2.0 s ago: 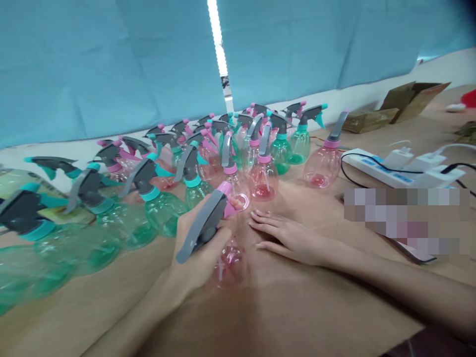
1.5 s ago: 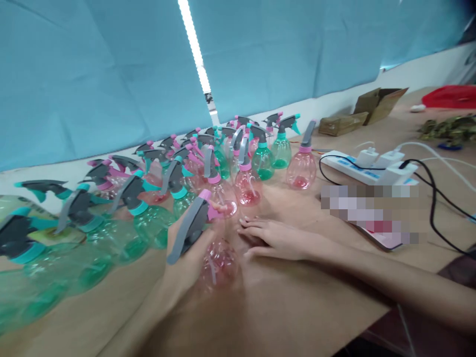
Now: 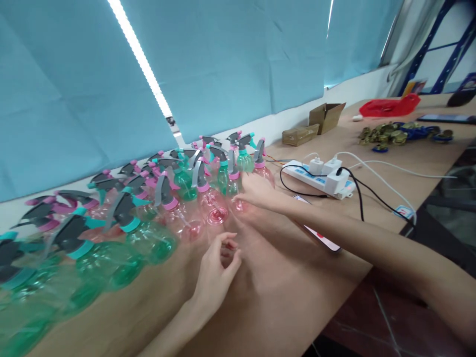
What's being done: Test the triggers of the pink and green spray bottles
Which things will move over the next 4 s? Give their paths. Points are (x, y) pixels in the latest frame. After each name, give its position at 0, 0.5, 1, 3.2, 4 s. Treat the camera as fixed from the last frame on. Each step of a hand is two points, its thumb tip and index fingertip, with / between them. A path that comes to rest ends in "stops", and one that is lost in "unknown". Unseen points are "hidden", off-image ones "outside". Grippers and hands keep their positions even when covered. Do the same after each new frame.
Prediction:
pink spray bottle: (262, 174) (262, 174) (264, 175) (160, 304) (159, 304)
left hand: (237, 251)/(236, 240) (251, 254)/(253, 245) (258, 245)/(260, 239) (166, 272)/(171, 262) (167, 272)/(166, 271)
right hand: (235, 199)/(239, 182) (265, 182)/(271, 174) (257, 176)/(265, 163) (212, 274)/(205, 254) (213, 276)/(208, 254)

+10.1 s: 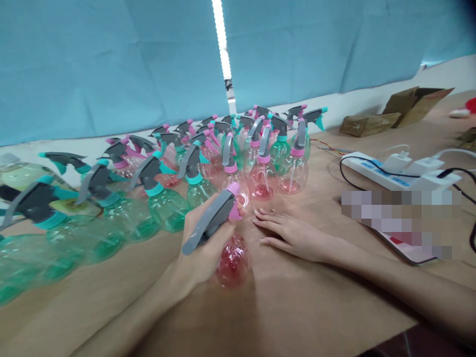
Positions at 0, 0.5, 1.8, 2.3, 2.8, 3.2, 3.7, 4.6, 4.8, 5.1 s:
left hand: (234, 220)/(232, 225) (234, 221)/(228, 227) (232, 221)/(236, 215) (234, 222)/(233, 225) (235, 220)/(229, 226) (232, 220)/(234, 218) (233, 221)/(235, 214) unknown
right hand: (262, 244)/(253, 221) (262, 244)/(252, 221) (262, 244)/(252, 221) (262, 244)/(252, 221) (262, 244)/(251, 221) (262, 244)/(252, 221) (262, 243)/(252, 221) (262, 244)/(251, 222) (262, 248)/(252, 221) (267, 271)/(251, 219)

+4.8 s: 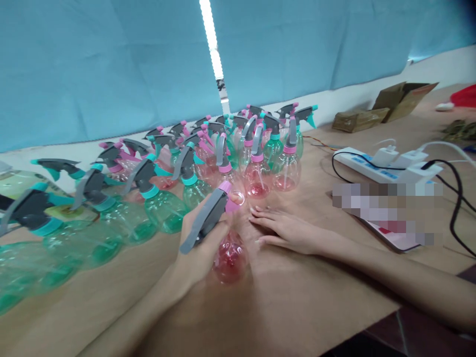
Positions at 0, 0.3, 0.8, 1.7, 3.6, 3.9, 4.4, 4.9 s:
pink spray bottle: (228, 249) (232, 247) (268, 245) (322, 151) hidden hidden (309, 165) (309, 165)
green spray bottle: hidden hidden hidden hidden hidden outside (72, 352) (199, 267)
left hand: (228, 218)/(223, 226) (231, 215)/(230, 215) (278, 209)/(273, 194) (307, 233)/(307, 212) unknown
right hand: (258, 245)/(248, 219) (262, 266)/(247, 217) (286, 308)/(263, 227) (318, 163)/(322, 132) outside outside outside/(40, 301) (172, 243)/(171, 238)

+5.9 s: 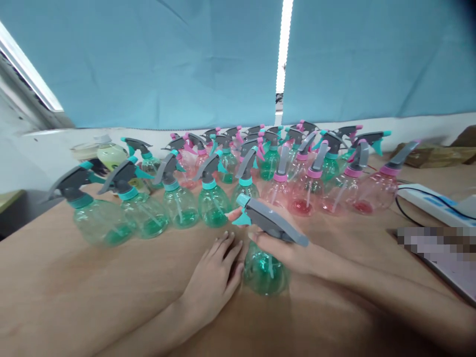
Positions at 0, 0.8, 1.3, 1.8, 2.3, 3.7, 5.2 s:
green spray bottle: (266, 259) (266, 261) (267, 261) (268, 261) (267, 258) (271, 258) (276, 257)
right hand: (256, 238)/(253, 235) (254, 238)/(238, 226) (258, 239)/(244, 229) (257, 237)/(247, 230) (252, 233)/(240, 222) (256, 233)/(261, 230) (255, 232)/(255, 225)

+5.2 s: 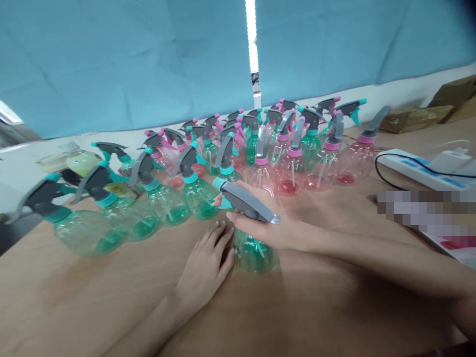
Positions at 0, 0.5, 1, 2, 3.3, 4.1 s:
green spray bottle: (256, 240) (256, 240) (257, 241) (256, 241) (246, 241) (35, 346)
left hand: (231, 249)/(234, 230) (232, 248)/(234, 230) (232, 248)/(235, 234) (231, 248)/(236, 231) (217, 249)/(223, 233) (58, 349)/(41, 316)
right hand: (234, 220)/(233, 213) (237, 219)/(238, 214) (236, 220)/(231, 213) (232, 219)/(234, 214) (217, 215)/(217, 208) outside

